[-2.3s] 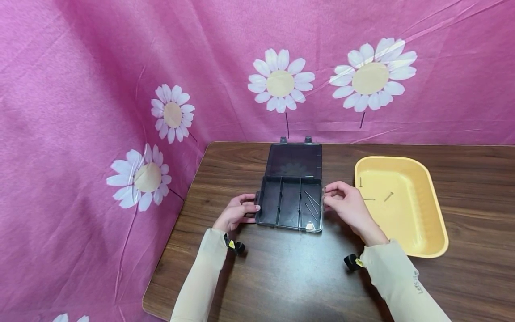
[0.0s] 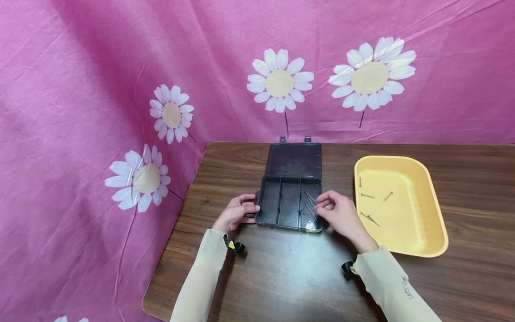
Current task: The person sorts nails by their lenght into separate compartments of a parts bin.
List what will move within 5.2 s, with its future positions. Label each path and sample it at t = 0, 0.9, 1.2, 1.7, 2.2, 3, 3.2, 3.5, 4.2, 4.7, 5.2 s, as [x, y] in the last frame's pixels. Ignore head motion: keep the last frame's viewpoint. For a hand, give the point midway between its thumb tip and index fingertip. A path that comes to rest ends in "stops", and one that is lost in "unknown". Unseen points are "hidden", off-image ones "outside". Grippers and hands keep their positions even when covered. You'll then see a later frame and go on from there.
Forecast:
medium steel nail: [373, 220] [373, 220] [373, 220] [373, 220] [372, 218] [371, 217] [371, 217] [371, 217] [371, 215] [372, 208] [374, 202]
right hand: [323, 207] [371, 190] [389, 191] [382, 212] [379, 217] [377, 220] [377, 220] [377, 220] [379, 219] [380, 211] [382, 203]

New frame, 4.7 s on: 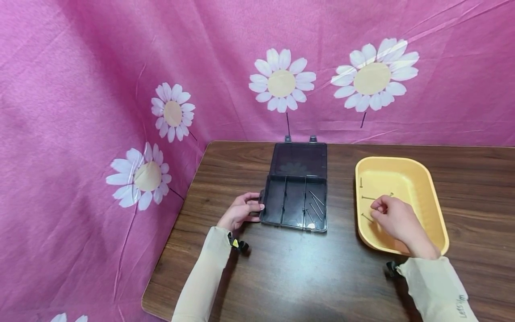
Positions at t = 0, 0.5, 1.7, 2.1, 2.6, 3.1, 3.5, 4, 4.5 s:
medium steel nail: [373, 209] [375, 203] [357, 186] [343, 182] [329, 178] [313, 179] [305, 180] [300, 184] [298, 183]
right hand: [381, 212] [384, 205] [362, 187] [347, 181] [332, 177] [319, 179] [311, 180] [305, 185] [304, 186]

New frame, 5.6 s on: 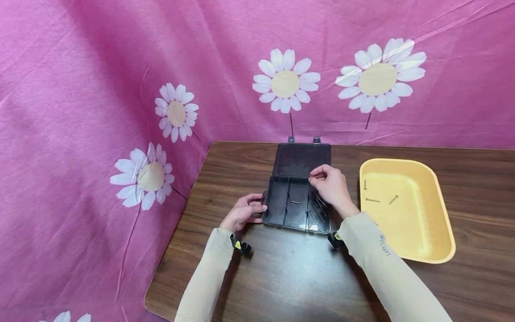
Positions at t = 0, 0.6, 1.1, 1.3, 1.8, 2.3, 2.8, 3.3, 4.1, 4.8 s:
right hand: [317, 177] [340, 166] [371, 160] [382, 160] [402, 167] [403, 186] [404, 198] stops

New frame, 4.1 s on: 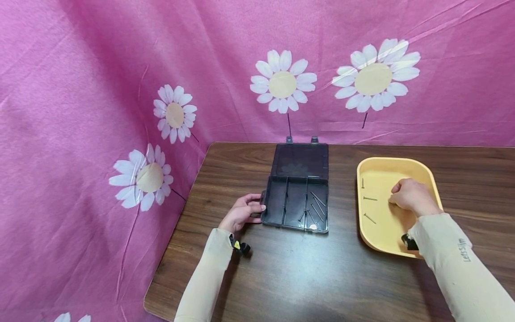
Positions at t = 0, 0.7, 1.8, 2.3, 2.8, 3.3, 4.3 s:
medium steel nail: [390, 199] [391, 199] [389, 198] [388, 197] [388, 190] [388, 183] [383, 170]
right hand: [404, 199] [404, 199] [400, 199] [400, 197] [399, 191] [397, 184] [389, 170]

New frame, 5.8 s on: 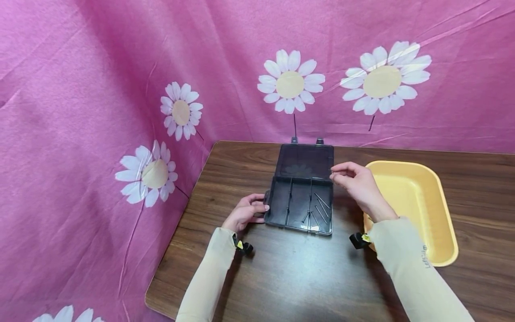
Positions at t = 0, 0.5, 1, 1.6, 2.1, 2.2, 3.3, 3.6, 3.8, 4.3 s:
medium steel nail: [335, 174] [316, 180] [310, 186] [309, 189] [308, 212] stops
right hand: [339, 174] [323, 181] [313, 188] [312, 190] [315, 186] [316, 185] [355, 174] [367, 176] [375, 181] [384, 190]

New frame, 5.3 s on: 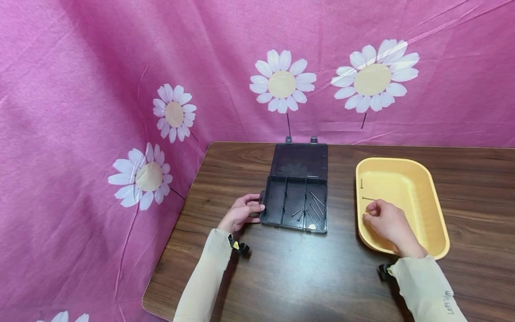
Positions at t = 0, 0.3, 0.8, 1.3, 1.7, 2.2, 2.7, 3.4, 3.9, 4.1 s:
medium steel nail: [367, 217] [366, 215] [367, 215] [366, 215] [367, 212] [369, 203] [364, 193] [344, 185] [326, 184] [320, 185]
right hand: [374, 216] [375, 218] [377, 217] [376, 218] [375, 214] [376, 206] [373, 195] [351, 185] [332, 186] [326, 186]

